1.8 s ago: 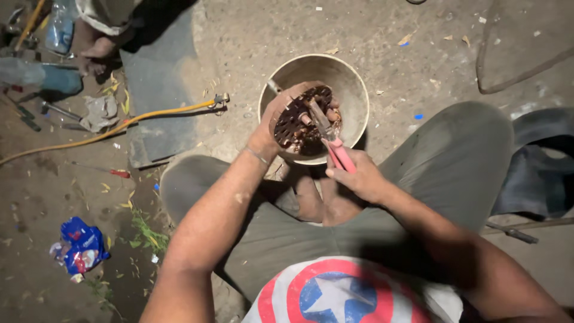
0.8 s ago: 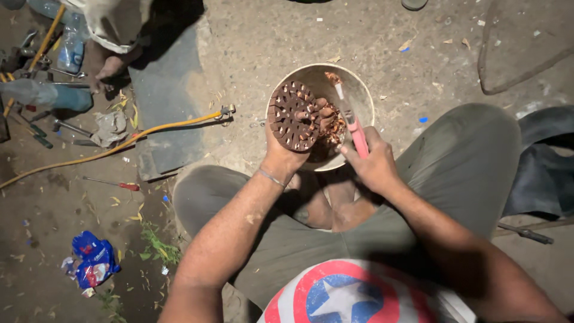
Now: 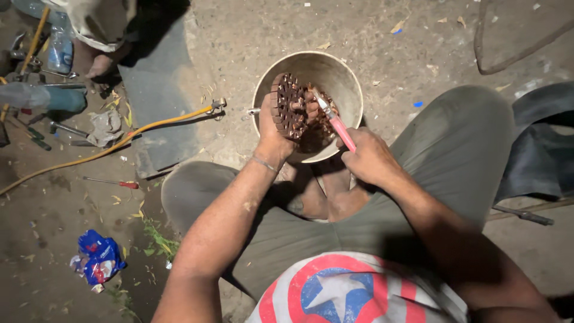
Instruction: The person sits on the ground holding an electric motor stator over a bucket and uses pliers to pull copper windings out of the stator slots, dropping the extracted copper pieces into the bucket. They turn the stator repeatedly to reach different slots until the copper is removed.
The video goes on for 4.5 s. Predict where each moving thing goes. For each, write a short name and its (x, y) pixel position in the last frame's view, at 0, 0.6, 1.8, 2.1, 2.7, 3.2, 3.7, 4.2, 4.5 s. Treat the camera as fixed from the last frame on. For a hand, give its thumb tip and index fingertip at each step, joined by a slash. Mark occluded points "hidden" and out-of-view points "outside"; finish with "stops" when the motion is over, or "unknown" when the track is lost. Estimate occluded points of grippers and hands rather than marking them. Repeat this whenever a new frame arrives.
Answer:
round slotted motor stator with shaft: (289, 107) (280, 104) (253, 120) (280, 111) (266, 107) (267, 103) (260, 104) (260, 121) (258, 124)
pink-handled pliers: (335, 121) (324, 130) (301, 157) (316, 136) (326, 125) (318, 139) (307, 148) (312, 156) (308, 162)
left hand: (276, 83)/(298, 86) (271, 83)/(294, 69) (253, 99)/(280, 99) (276, 87)/(304, 82) (245, 87)/(273, 81) (249, 81)/(277, 80) (245, 79)/(284, 74) (286, 122)/(300, 102) (278, 108)/(293, 107)
right hand: (348, 154)/(342, 141) (347, 172)/(323, 151) (302, 187)/(305, 186) (315, 155)/(318, 149) (324, 151)/(332, 133) (321, 168)/(314, 165) (324, 187)/(298, 166) (330, 190)/(306, 190) (324, 187)/(303, 200)

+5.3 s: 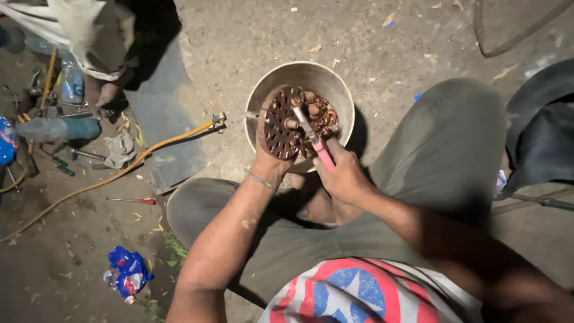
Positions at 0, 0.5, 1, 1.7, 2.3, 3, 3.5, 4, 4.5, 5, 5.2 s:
round slotted motor stator with shaft: (283, 123) (274, 123) (266, 117) (280, 121) (273, 122) (267, 116) (266, 132) (263, 141) (269, 134) (287, 123) (283, 121)
pink-handled pliers: (317, 142) (313, 141) (319, 141) (320, 137) (324, 139) (319, 145) (313, 162) (316, 173) (318, 167) (319, 144) (321, 141)
left hand: (284, 112)/(285, 87) (256, 105)/(290, 98) (246, 100)/(275, 87) (291, 114)/(291, 84) (269, 109)/(282, 87) (248, 93)/(268, 78) (262, 106)/(295, 94) (265, 142)/(297, 113) (259, 115)/(304, 102) (296, 111)/(297, 82) (276, 97)/(285, 81)
right hand: (316, 159)/(323, 147) (310, 168)/(319, 155) (317, 168)/(314, 170) (331, 169)/(330, 158) (325, 164)/(323, 163) (329, 179)/(309, 160) (336, 198)/(298, 186) (337, 199)/(303, 203) (320, 197)/(316, 192) (315, 163)/(322, 151) (319, 154)/(329, 138)

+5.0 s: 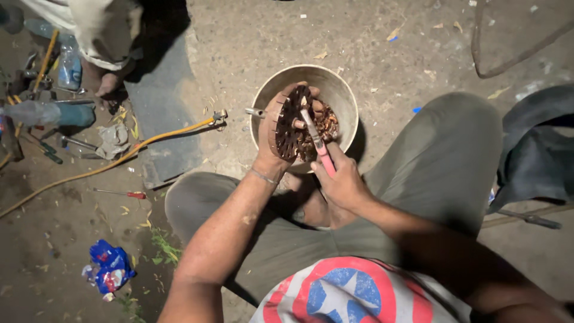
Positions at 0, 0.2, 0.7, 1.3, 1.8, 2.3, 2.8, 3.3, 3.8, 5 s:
round slotted motor stator with shaft: (291, 122) (286, 120) (276, 123) (267, 138) (280, 127) (292, 121) (309, 110) (302, 93) (310, 96) (288, 113)
pink-handled pliers: (319, 145) (321, 143) (318, 143) (313, 163) (326, 159) (325, 157) (344, 132) (351, 125) (336, 139) (340, 130)
left hand: (301, 111)/(303, 83) (281, 97)/(291, 83) (267, 102)/(278, 89) (275, 145)/(294, 104) (285, 118)/(306, 105) (301, 114)/(316, 102) (299, 91)/(314, 81) (290, 82)/(303, 81) (297, 81)/(306, 84) (277, 95)/(289, 84)
right hand: (315, 164)/(322, 153) (319, 156)/(329, 140) (318, 156)/(328, 137) (323, 195)/(302, 179) (335, 183)/(314, 176) (342, 185)/(325, 184) (344, 159)/(344, 151) (349, 150)/(345, 148) (343, 158)/(334, 156) (335, 153)/(344, 120)

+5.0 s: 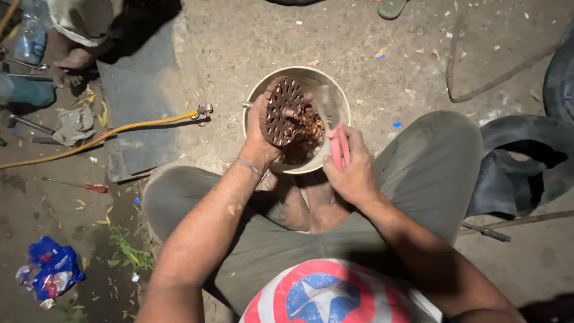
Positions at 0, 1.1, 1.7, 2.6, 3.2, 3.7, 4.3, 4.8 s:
round slotted motor stator with shaft: (283, 111) (263, 104) (255, 115) (267, 118) (284, 110) (269, 114) (257, 112) (269, 111)
pink-handled pliers: (335, 131) (306, 137) (305, 151) (306, 159) (319, 144) (307, 142) (307, 139) (311, 137)
left hand: (273, 92)/(287, 82) (255, 88)/(272, 70) (257, 105)/(281, 76) (284, 94)/(301, 87) (284, 88)/(301, 79) (264, 92)/(275, 88) (265, 103)/(263, 76) (270, 97)/(272, 74)
right hand: (328, 154)/(341, 121) (315, 175)/(300, 172) (338, 177)/(314, 186) (321, 192)/(298, 203) (309, 170)/(312, 169) (309, 162)/(321, 152) (309, 162)/(323, 156) (313, 164)/(314, 139)

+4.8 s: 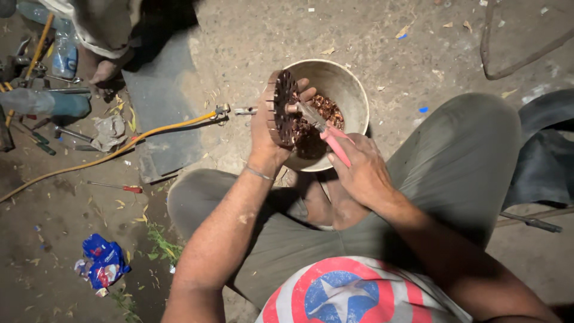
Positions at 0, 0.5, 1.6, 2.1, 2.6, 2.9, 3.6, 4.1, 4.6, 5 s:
round slotted motor stator with shaft: (282, 109) (303, 108) (287, 121) (295, 101) (286, 106) (297, 119) (337, 117) (339, 119) (326, 115) (299, 98)
pink-handled pliers: (327, 132) (335, 127) (336, 162) (342, 142) (349, 131) (353, 125) (385, 101) (392, 106) (367, 112) (356, 125)
left hand: (282, 94)/(282, 69) (293, 91)/(300, 75) (277, 96)/(322, 95) (291, 83)/(318, 67) (294, 101)/(287, 96) (295, 118)/(294, 103) (320, 106)/(322, 107) (337, 133)/(343, 112) (318, 120)/(327, 112) (297, 106)/(303, 96)
right hand: (332, 160)/(331, 133) (335, 150)/(351, 126) (340, 212)/(338, 195) (338, 188)/(339, 170) (361, 164)/(360, 138) (361, 158)/(359, 135) (362, 138)/(361, 132) (362, 146)/(359, 127) (360, 146)/(378, 117) (354, 155)/(354, 141)

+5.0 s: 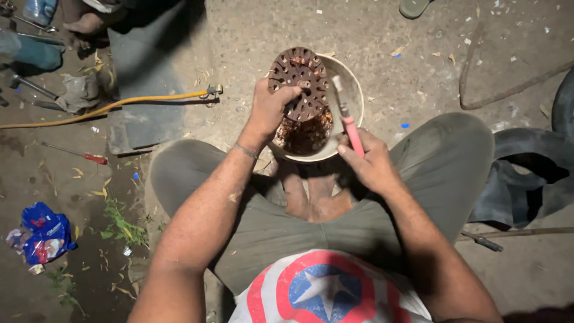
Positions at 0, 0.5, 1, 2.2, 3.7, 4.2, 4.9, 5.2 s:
round slotted motor stator with shaft: (299, 84) (304, 94) (316, 103) (324, 100) (323, 112) (315, 113) (310, 121) (309, 111)
pink-handled pliers: (347, 120) (342, 138) (353, 138) (351, 139) (339, 152) (346, 141) (360, 110) (354, 121)
left hand: (295, 91)/(303, 84) (300, 113)/(308, 90) (309, 126)/(318, 90) (324, 124)/(313, 100) (321, 137)/(311, 105) (317, 132)/(299, 110) (311, 141)/(312, 124) (314, 127)/(317, 116)
right hand: (341, 149)/(343, 136) (351, 172)/(332, 163) (360, 171)/(348, 173) (345, 162)/(353, 147) (335, 176)/(339, 149) (345, 165)/(351, 144) (388, 111)/(381, 95) (359, 140)/(368, 131)

